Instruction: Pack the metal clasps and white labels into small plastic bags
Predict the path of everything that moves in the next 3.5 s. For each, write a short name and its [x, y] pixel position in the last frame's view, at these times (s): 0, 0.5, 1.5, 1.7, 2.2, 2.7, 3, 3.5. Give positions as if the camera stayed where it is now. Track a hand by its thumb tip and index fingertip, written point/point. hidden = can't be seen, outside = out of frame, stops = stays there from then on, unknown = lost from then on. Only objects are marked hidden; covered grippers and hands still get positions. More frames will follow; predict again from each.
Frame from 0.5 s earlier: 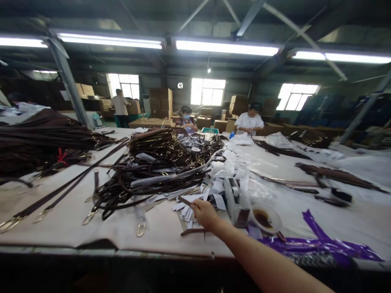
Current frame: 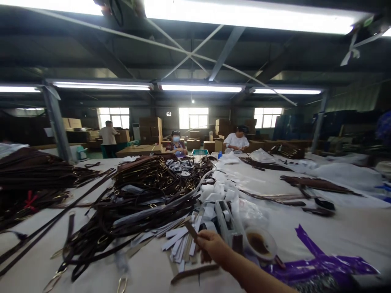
coiled grey strap with metal clasp: hidden [201, 276] [227, 274] [222, 274] [222, 285] outside outside outside
paper label strip: [192, 232] [224, 267] hidden hidden outside outside outside outside
right hand: [196, 239]/[195, 245] [238, 277]/[238, 289] [234, 283]/outside [231, 281]/outside outside outside outside outside

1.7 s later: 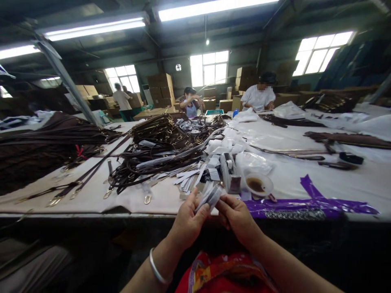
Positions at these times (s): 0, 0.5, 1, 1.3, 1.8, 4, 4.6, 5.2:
coiled grey strap with metal clasp: [209, 196] [208, 202] [212, 237] [224, 252] [221, 262] [215, 238] [200, 207] [203, 203]
paper label strip: hidden [206, 211] [212, 219] [219, 247] [219, 256] [212, 245] [202, 215] [202, 207]
left hand: [209, 205]/[202, 192] [207, 206]/[205, 217] unknown
right hand: [215, 200]/[215, 209] [221, 229]/[210, 223] [217, 228]/[213, 220] [217, 236]/[218, 242] [221, 253]/[219, 253] [234, 181]/[236, 186] [208, 221]/[204, 227] [204, 212]/[213, 225]

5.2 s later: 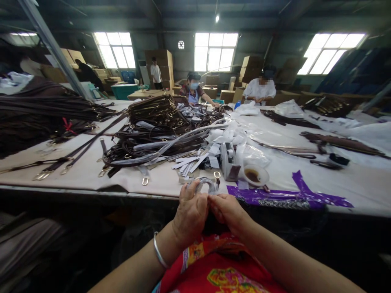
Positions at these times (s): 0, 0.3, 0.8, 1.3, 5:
coiled grey strap with metal clasp: [206, 186] [208, 185] [211, 184] [211, 179] hidden
paper label strip: [205, 190] [208, 191] [211, 187] [211, 181] hidden
left hand: [205, 203]/[209, 199] [203, 198]/[207, 196] [211, 189]/[209, 187] [212, 186]/[209, 183] [167, 204]/[167, 201]
right hand: [207, 194]/[214, 207] [208, 198]/[213, 205] [213, 192]/[209, 195] [225, 190]/[220, 191] unknown

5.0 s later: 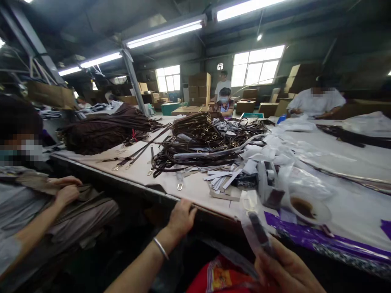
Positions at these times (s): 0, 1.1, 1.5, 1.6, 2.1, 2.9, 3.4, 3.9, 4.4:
coiled grey strap with metal clasp: hidden [257, 210] [249, 204] [250, 209] [249, 219] [255, 227] [258, 226] [253, 220] [252, 224]
small clear plastic bag: hidden [253, 197] [241, 193] [245, 203] [245, 213] [241, 248] [253, 239] [248, 221] [246, 233]
left hand: [198, 210]/[198, 207] [267, 213]/[261, 222] [263, 216]/[262, 224] [260, 216]/[259, 225] [260, 231]/[264, 239] [253, 216]/[262, 238] [265, 248]/[265, 245] [250, 227]/[250, 237] [230, 237]/[226, 237]

